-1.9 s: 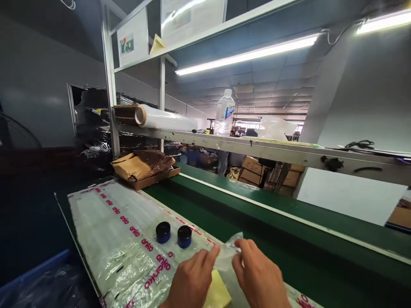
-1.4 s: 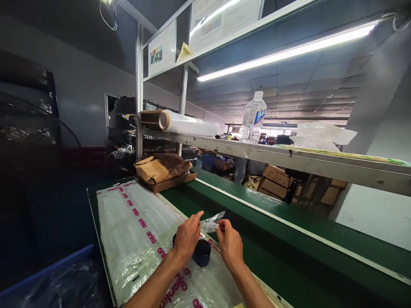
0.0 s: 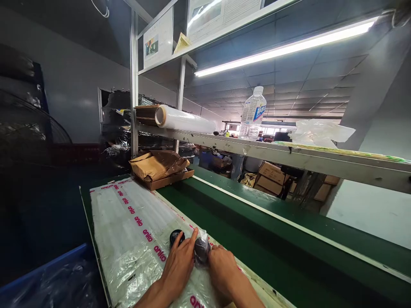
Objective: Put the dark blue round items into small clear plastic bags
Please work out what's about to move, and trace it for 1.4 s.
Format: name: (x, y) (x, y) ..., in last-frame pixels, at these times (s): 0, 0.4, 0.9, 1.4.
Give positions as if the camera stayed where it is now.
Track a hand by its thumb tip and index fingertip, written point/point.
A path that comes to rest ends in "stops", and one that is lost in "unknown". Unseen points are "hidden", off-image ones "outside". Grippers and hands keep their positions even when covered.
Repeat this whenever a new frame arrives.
left hand: (187, 257)/(197, 228) (190, 248)/(195, 219) (193, 239)/(201, 225) (191, 235)/(196, 223)
right hand: (206, 264)/(207, 262) (207, 251)/(210, 260) (226, 240)/(221, 239) (209, 258)/(202, 254)

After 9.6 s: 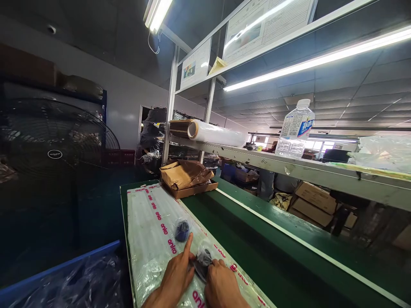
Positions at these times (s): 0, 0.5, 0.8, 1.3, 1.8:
dark blue round cap: (203, 264) (205, 254) (209, 256) (210, 256) (212, 255)
small clear plastic bag: (204, 258) (206, 252) (209, 252) stops
left hand: (189, 271)/(192, 234) (199, 259)/(195, 236) (201, 252)/(205, 235) (200, 241)/(205, 229) (197, 240)/(202, 230)
right hand: (215, 284)/(207, 277) (213, 268)/(210, 275) (217, 257)/(215, 261) (217, 251)/(219, 248) (225, 251)/(218, 250)

